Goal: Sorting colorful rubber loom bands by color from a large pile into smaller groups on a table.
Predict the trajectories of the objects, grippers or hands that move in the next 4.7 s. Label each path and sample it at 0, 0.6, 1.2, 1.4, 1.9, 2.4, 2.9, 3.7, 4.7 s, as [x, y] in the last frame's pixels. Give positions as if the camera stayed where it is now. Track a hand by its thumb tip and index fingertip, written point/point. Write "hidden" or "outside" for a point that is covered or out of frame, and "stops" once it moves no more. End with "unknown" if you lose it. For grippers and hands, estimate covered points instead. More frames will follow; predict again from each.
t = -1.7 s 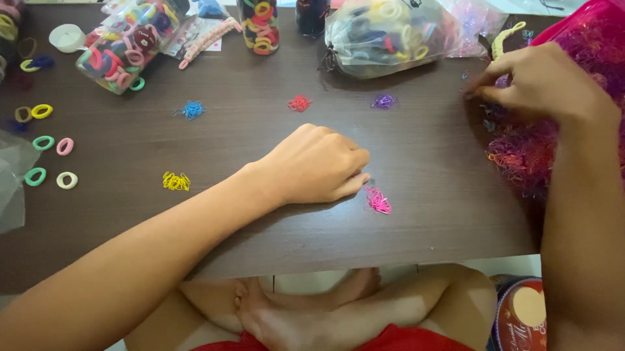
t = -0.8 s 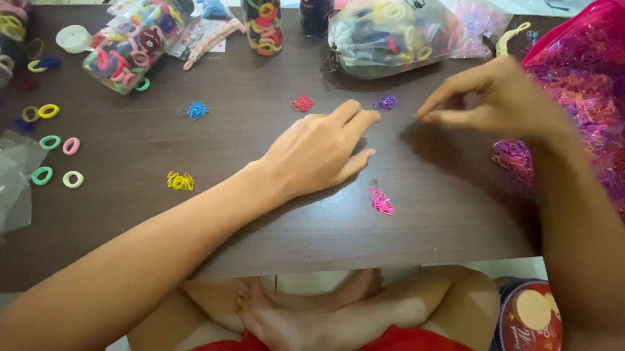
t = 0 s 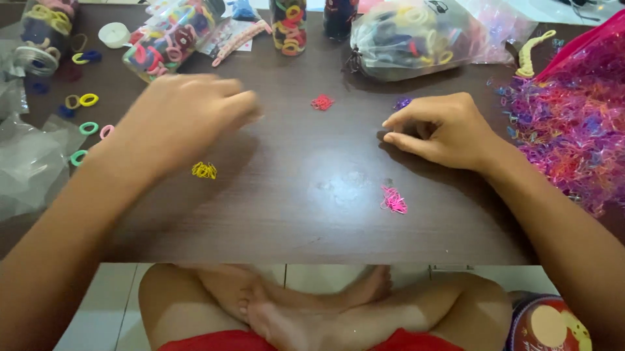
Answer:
yellow loom band: [261, 115] [202, 165] hidden hidden hidden hidden hidden hidden hidden
left hand: [240, 121]/[241, 111] [192, 165]/[196, 159] [214, 186]/[216, 161] [207, 178]/[215, 172] [263, 175]/[273, 158] [384, 157]/[368, 151] stops
right hand: [392, 139]/[391, 129] [389, 140]/[387, 131] [462, 74]/[458, 65] [492, 61]/[489, 48] [505, 108]/[494, 94] [524, 116]/[507, 105] [564, 139]/[566, 133] [543, 190]/[550, 184] [401, 229]/[385, 188]

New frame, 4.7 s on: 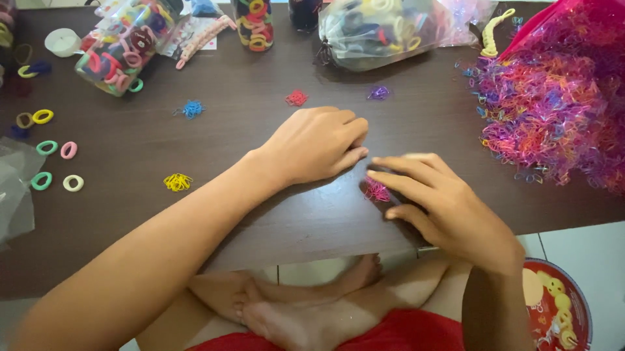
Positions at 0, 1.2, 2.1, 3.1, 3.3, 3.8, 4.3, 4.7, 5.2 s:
left hand: [360, 149]/[350, 139] [358, 147]/[347, 139] [357, 149]/[345, 139] [207, 59]/[207, 44] [151, 77]/[148, 73] [160, 85]/[153, 85] [160, 88]/[155, 89] [185, 94]/[161, 92] [202, 106]/[175, 101]
right hand: [387, 217]/[368, 178] [483, 74]/[477, 65] [462, 83]/[484, 80] [364, 110]/[366, 103] [365, 113]/[368, 110] [370, 112]/[373, 111] [370, 112]/[374, 112] stops

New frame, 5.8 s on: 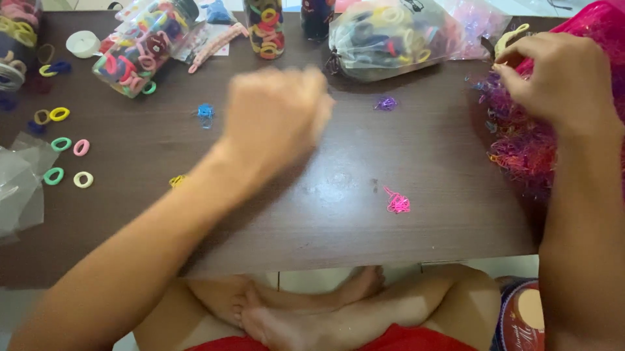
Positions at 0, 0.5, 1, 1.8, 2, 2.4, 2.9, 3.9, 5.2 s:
red loom band: hidden hidden [388, 118] [297, 95] [299, 100] hidden hidden hidden hidden
left hand: [322, 90]/[304, 94] [370, 172]/[350, 170] [370, 151]/[369, 114] [292, 81]/[285, 78] [295, 88]/[284, 90] [301, 85]/[286, 93] [323, 107]/[290, 86] [356, 155]/[351, 153] [353, 156]/[349, 153]
right hand: [511, 65]/[511, 57] [483, 86]/[486, 76] [400, 121]/[397, 113] [394, 120]/[399, 102] [393, 120]/[399, 103] [393, 123]/[401, 107] [395, 123]/[402, 107] [487, 71]/[485, 65] [500, 98]/[498, 85]

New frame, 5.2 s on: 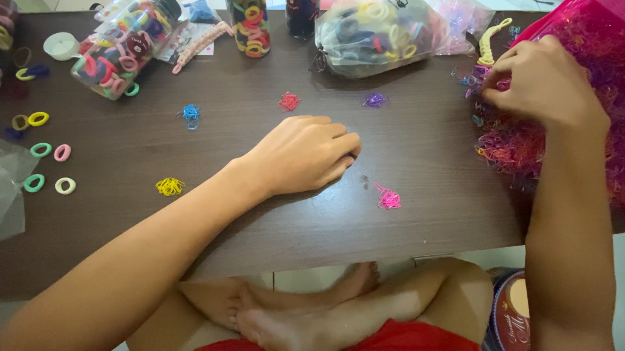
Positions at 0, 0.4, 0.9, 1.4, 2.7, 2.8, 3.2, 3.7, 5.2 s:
purple loom band: hidden hidden hidden hidden hidden hidden hidden [463, 83] [384, 100]
right hand: [493, 94]/[492, 82] [499, 86]/[496, 74] [509, 77]/[501, 68] [511, 87]/[502, 69] [482, 77]/[472, 72] [474, 83]/[470, 75] [463, 83]/[470, 77] [465, 80]/[475, 75] [396, 103]/[395, 97]

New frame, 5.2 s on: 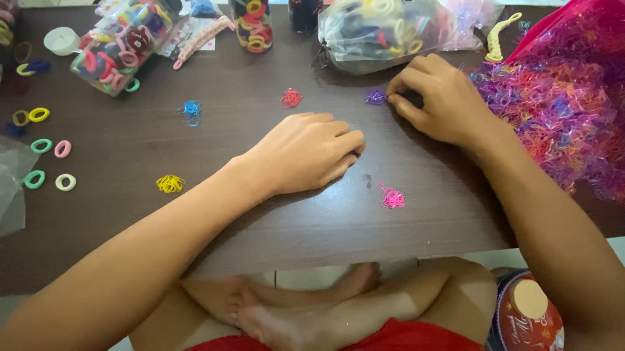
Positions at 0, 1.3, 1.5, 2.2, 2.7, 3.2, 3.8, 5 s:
yellow loom band: hidden hidden hidden [360, 126] [357, 125] [220, 108] [159, 175] [159, 170]
left hand: [351, 155]/[347, 149] [396, 210]/[401, 206] [374, 159]/[374, 143] [358, 127]/[348, 123] [353, 122]/[345, 123] [204, 106]/[194, 102] [149, 179]/[147, 174] [401, 206]/[409, 170]
right hand: [397, 99]/[396, 93] [458, 79]/[468, 69] [456, 79]/[470, 70] [368, 126]/[367, 119] [367, 125]/[365, 119] [386, 107]/[387, 95] [382, 108]/[384, 99] [488, 91]/[487, 78]

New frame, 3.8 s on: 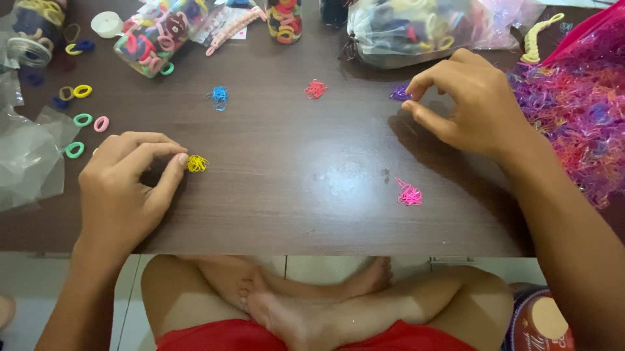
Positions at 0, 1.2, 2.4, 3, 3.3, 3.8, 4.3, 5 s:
pink loom band: hidden [510, 88] [421, 181] hidden hidden hidden hidden hidden
blue loom band: hidden hidden hidden hidden hidden [473, 81] [413, 98] hidden
left hand: [179, 157]/[178, 152] [423, 202]/[435, 166] [415, 213]/[417, 138] [410, 206]/[428, 179] [412, 198]/[426, 190] [410, 205]/[430, 187] [385, 120]/[391, 94] [202, 48]/[195, 47]
right hand: [410, 103]/[413, 92] [526, 91]/[526, 78] [440, 179]/[432, 182] [533, 48]/[533, 41] [552, 59]/[558, 53] [481, 77]/[492, 68] [428, 106]/[424, 98] [419, 109]/[416, 91]

